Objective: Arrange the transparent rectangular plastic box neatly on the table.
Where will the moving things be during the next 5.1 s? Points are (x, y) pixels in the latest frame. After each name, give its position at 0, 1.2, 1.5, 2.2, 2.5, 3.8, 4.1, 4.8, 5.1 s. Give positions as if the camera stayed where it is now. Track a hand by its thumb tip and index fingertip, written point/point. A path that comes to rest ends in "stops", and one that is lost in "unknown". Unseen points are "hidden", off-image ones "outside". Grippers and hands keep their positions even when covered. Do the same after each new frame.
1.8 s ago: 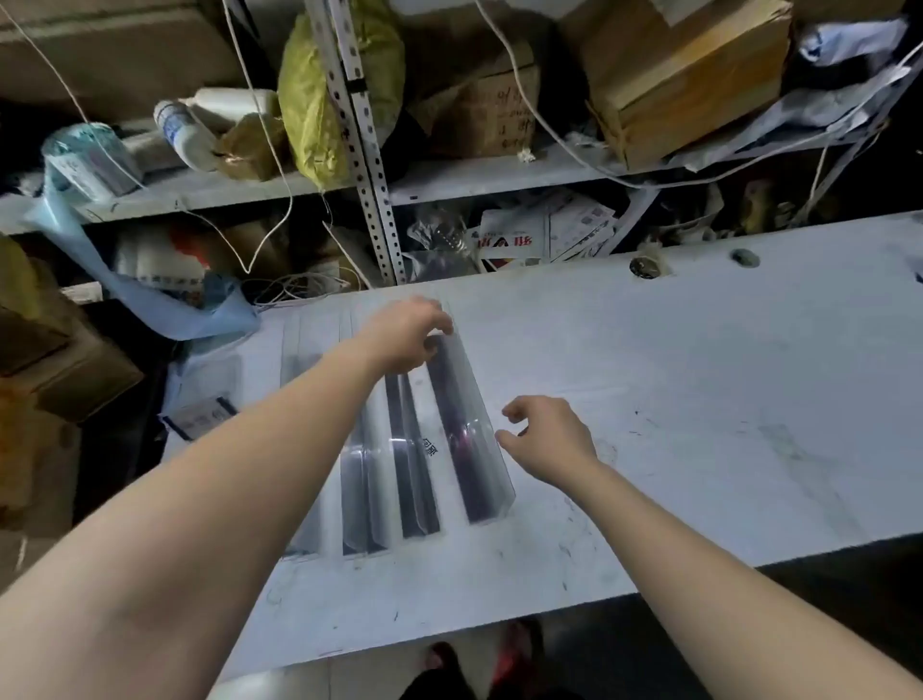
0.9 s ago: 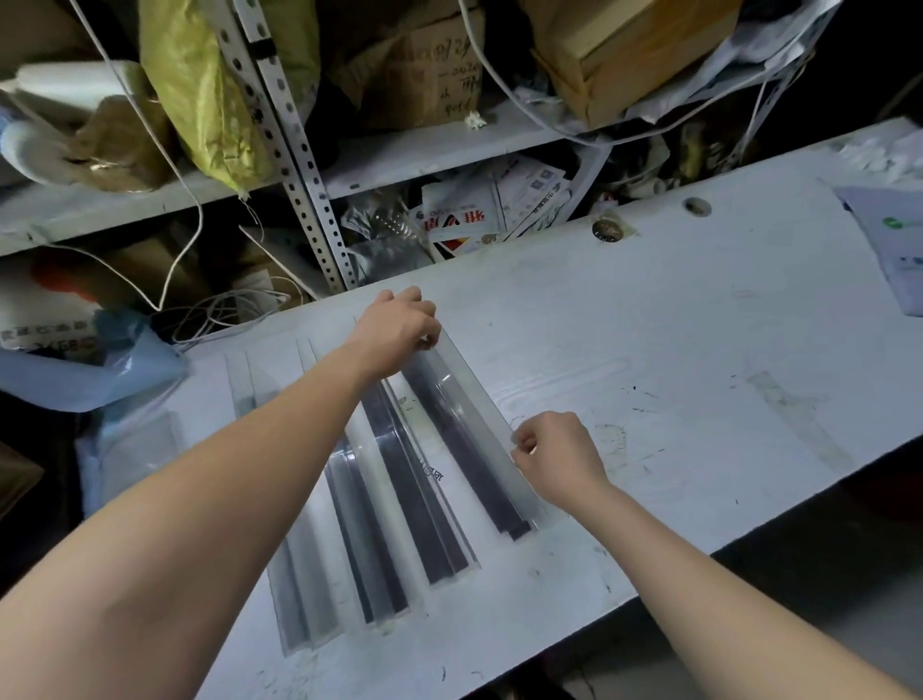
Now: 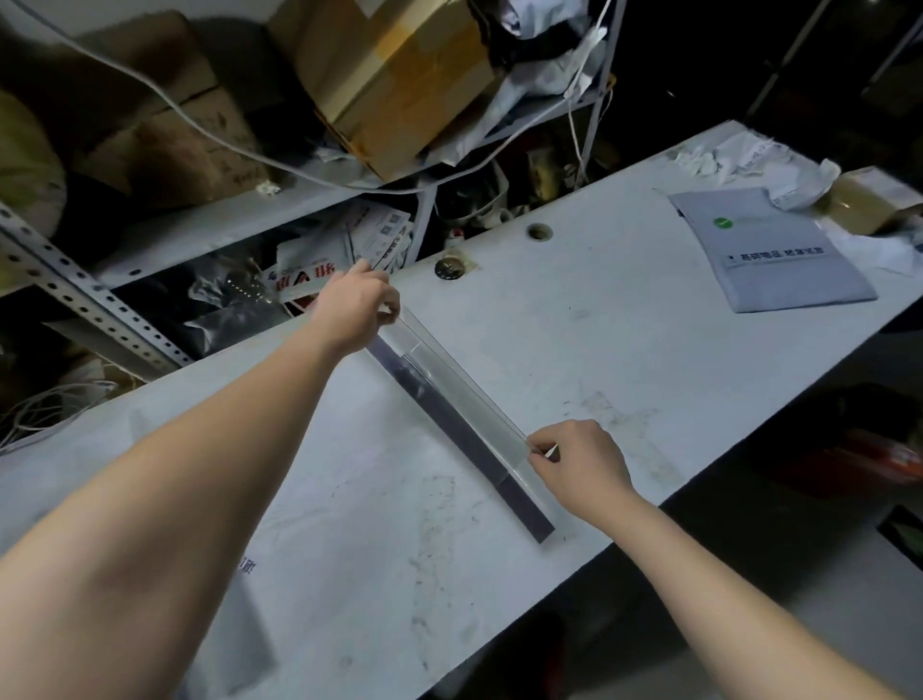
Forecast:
clear plastic divider with black strip: (459, 419) (555, 355) (555, 356) (559, 349) (568, 351) stops
clear plastic divider with black strip: (192, 580) (192, 580) (192, 580) (192, 580) (192, 580) (192, 580) (192, 580) (170, 579) (185, 557)
left hand: (392, 315)/(392, 315) (512, 262)/(511, 253) (511, 264)/(511, 255) (511, 257)/(517, 239) (484, 250)/(478, 227) (100, 484)/(111, 449) (124, 477)/(140, 449) (123, 469)/(128, 462) (117, 444)/(122, 442)
right hand: (544, 453)/(538, 467) (635, 365)/(642, 379) (631, 367)/(637, 381) (632, 368)/(628, 364) (619, 350)/(612, 330) (177, 542)/(200, 489) (157, 587)/(193, 531) (213, 615)/(209, 583) (251, 594)/(261, 576)

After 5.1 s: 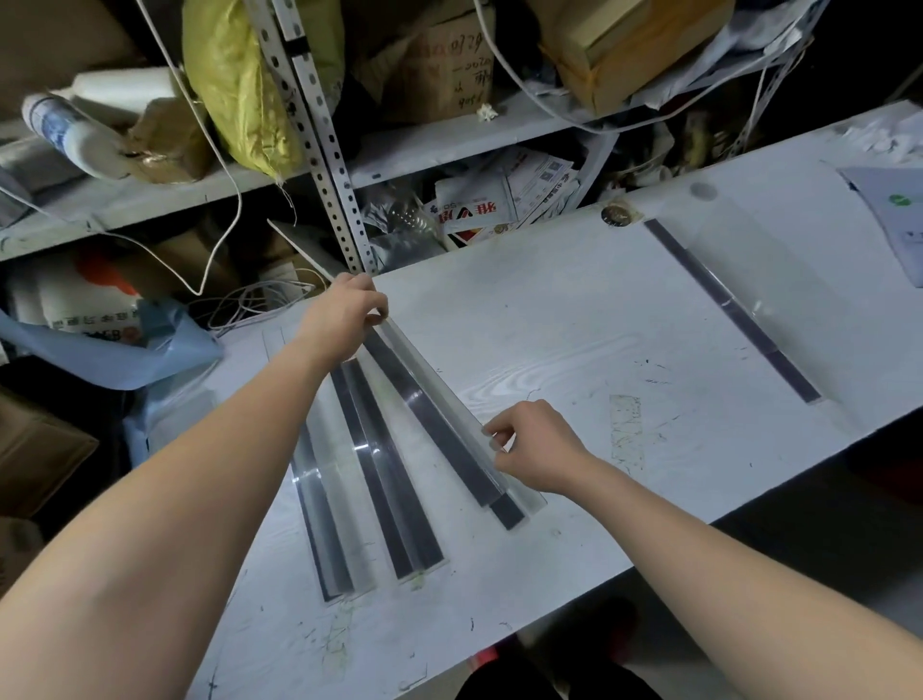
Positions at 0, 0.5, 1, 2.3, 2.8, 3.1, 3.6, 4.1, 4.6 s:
clear plastic divider with black strip: (444, 416) (543, 388) (679, 357) (634, 332) (636, 334) (629, 339) stops
left hand: (374, 319)/(378, 318) (461, 280)/(464, 274) (588, 244)/(589, 238) (577, 233)/(580, 228) (581, 233)/(584, 211) (558, 239)/(551, 205) (453, 323)/(426, 280) (343, 432)/(316, 394) (324, 387)/(337, 355)
right hand: (510, 451)/(507, 442) (621, 427)/(604, 423) (751, 397)/(732, 382) (693, 375)/(682, 352) (694, 370)/(689, 345) (692, 348)/(689, 318) (599, 364)/(591, 306) (490, 441)/(474, 381) (394, 480)/(406, 428)

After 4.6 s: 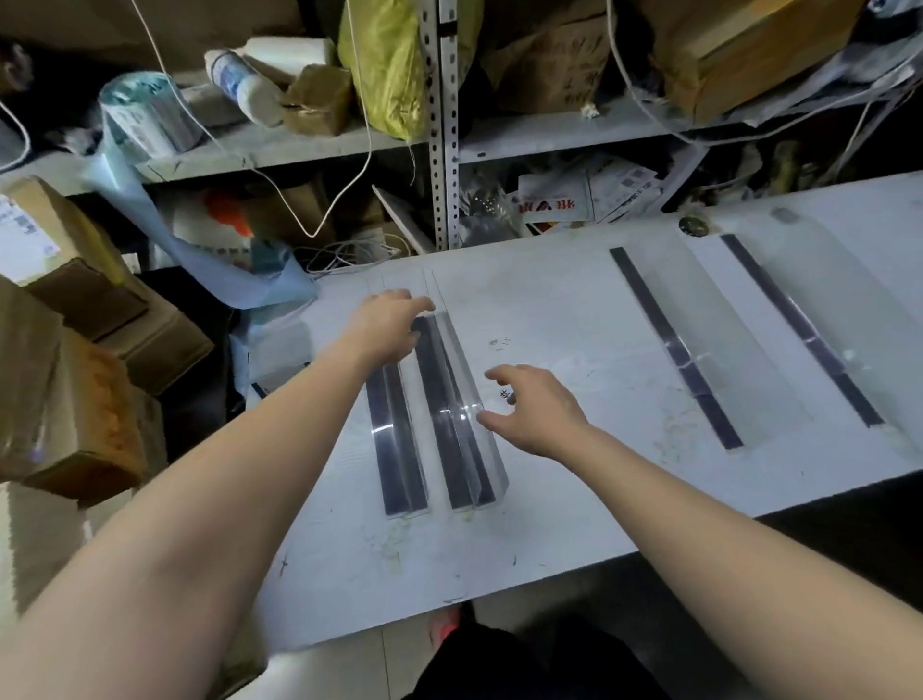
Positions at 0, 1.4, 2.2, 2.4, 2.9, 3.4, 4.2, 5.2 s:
clear plastic divider with black strip: (456, 408) (565, 396) (570, 365) (569, 366) (562, 371) (548, 365) stops
clear plastic divider with black strip: (395, 430) (395, 430) (395, 430) (395, 430) (395, 430) (395, 430) (395, 430) (390, 405)
left hand: (416, 327)/(430, 303) (521, 277)/(517, 271) (542, 260)/(538, 255) (542, 260)/(540, 255) (535, 263)/(534, 260) (492, 250)/(501, 239) (355, 331)/(336, 311) (370, 308)/(383, 290)
right hand: (476, 409)/(488, 370) (642, 454)/(624, 445) (631, 418)/(612, 390) (628, 418)/(609, 391) (619, 427)/(604, 398) (605, 388)/(608, 362) (428, 367)/(431, 332) (397, 397)/(403, 381)

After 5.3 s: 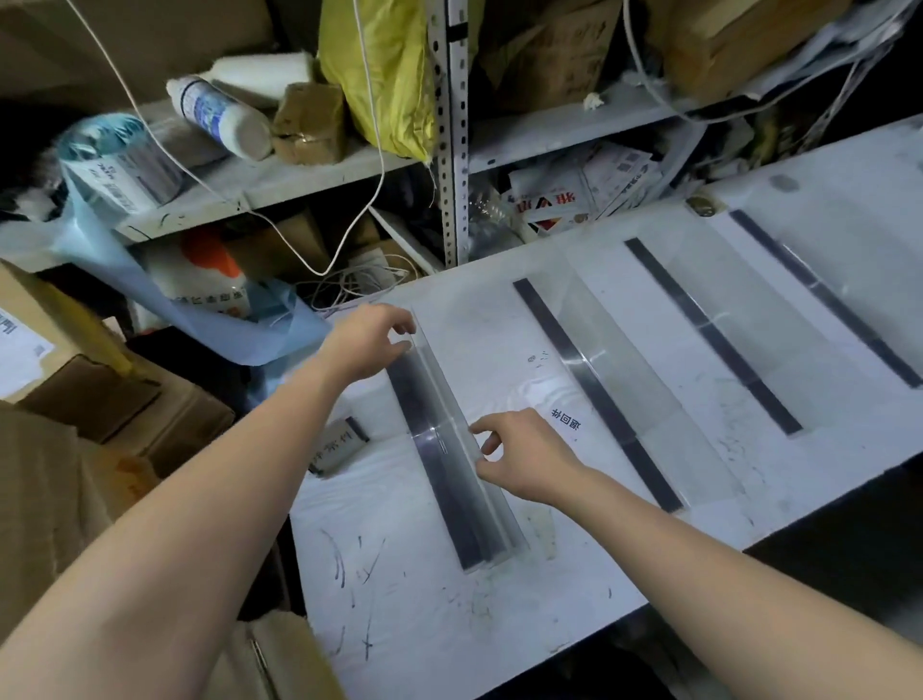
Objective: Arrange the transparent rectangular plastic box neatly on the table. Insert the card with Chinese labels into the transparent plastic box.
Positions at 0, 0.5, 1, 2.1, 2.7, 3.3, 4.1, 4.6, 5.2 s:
clear plastic divider with black strip: (447, 447) (455, 442) (474, 436) (481, 455) stops
label card holder reading 异常件: (335, 446) (335, 446) (335, 446) (335, 446) (335, 446) (331, 446) (290, 427) (266, 419) (259, 428)
left hand: (406, 343)/(411, 331) (402, 325)/(403, 322) (419, 299)/(418, 295) (426, 300)/(426, 292) (371, 328)/(371, 308) (328, 445)/(317, 428) (289, 421)/(282, 417) (268, 414)/(262, 409) (259, 421)/(260, 407)
right hand: (475, 455)/(467, 428) (501, 477)/(479, 435) (524, 491)/(502, 463) (512, 487)/(507, 446) (493, 442)/(484, 411) (386, 433)/(374, 403) (352, 429)/(342, 407) (338, 425)/(332, 412) (350, 405)/(339, 406)

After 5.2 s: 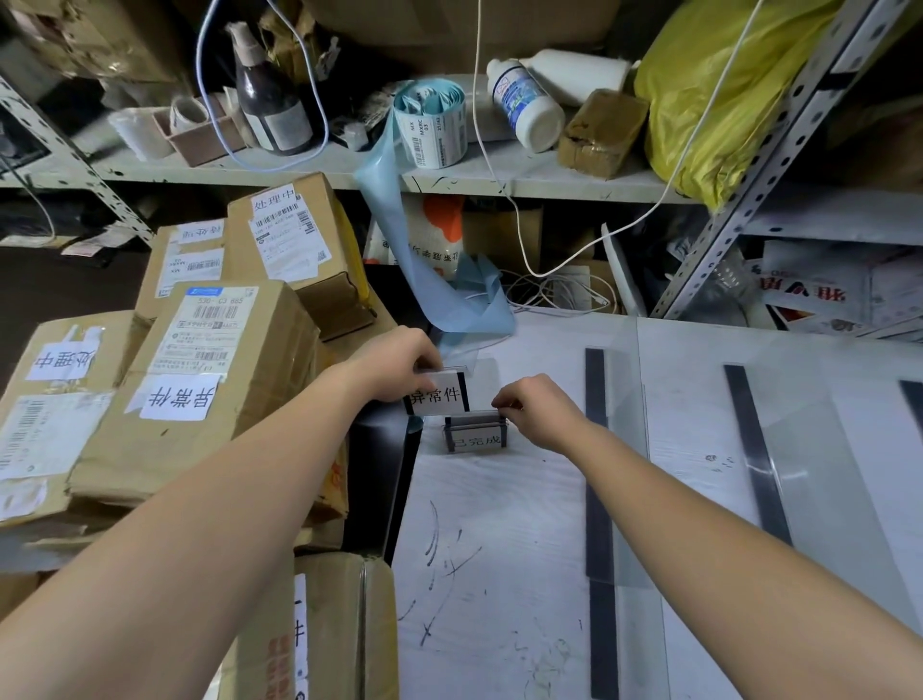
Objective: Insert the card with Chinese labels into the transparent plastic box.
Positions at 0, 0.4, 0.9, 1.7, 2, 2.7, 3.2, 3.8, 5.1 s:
label card holder reading 异常件: (436, 394) (436, 398) (440, 392) (448, 379) (464, 356) (471, 366) (447, 343) (454, 337) (769, 418)
label card holder reading 待处理: hidden (474, 421) (485, 412) (520, 401) (544, 387) (581, 418) (531, 394) (531, 397) (549, 412)
left hand: (435, 386)/(439, 373) (435, 390)/(440, 378) (439, 385)/(442, 374) (449, 372)/(454, 361) (465, 348)/(468, 340) (475, 352)/(478, 335) (448, 328)/(451, 313) (456, 321)/(460, 312) (782, 402)/(767, 374)
right hand: (508, 409)/(497, 404) (502, 413)/(498, 406) (511, 390)/(506, 389) (548, 378)/(541, 376) (582, 359)/(574, 355) (631, 386)/(619, 384) (562, 369)/(556, 368) (570, 381)/(565, 384) outside

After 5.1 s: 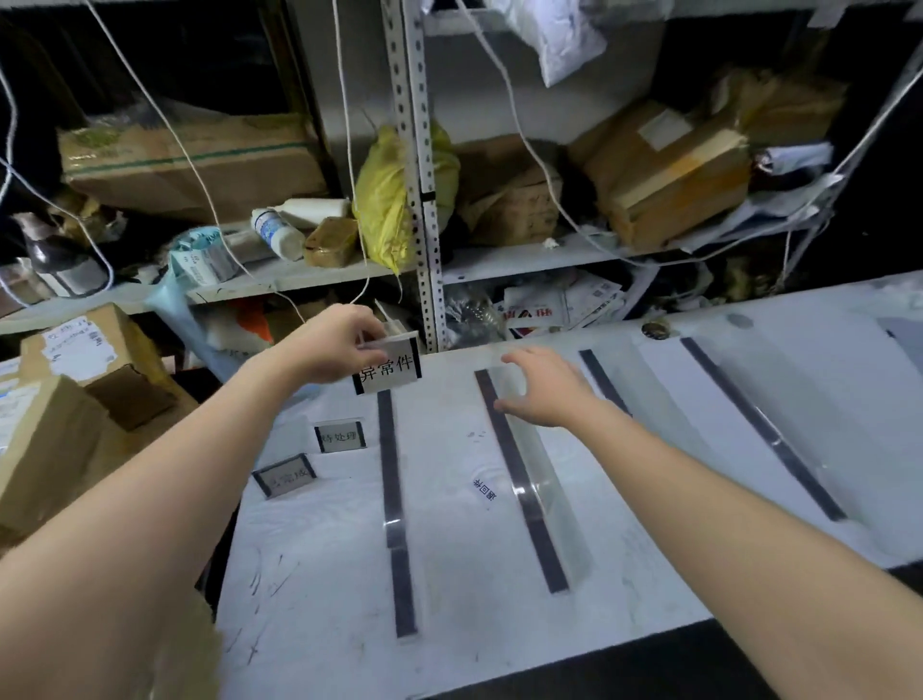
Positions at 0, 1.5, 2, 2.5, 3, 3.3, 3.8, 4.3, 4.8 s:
label card holder reading 异常件: (387, 365) (674, 370) (668, 380) (668, 380) (668, 380) hidden hidden hidden hidden
left hand: (388, 354)/(384, 343) (672, 358)/(669, 357) (669, 356)/(660, 346) (554, 404)/(520, 383) (320, 540)/(290, 509) (254, 548)/(232, 521) (261, 497)/(240, 473) (263, 481)/(256, 465) (266, 480)/(259, 474)
right hand: (494, 398)/(505, 352) (753, 358)/(740, 337) (746, 357)/(725, 332) (654, 371)/(623, 339) (448, 457)/(429, 420) (357, 477)/(342, 447) (307, 456)/(292, 443) (293, 458)/(294, 463) (299, 449)/(295, 459)

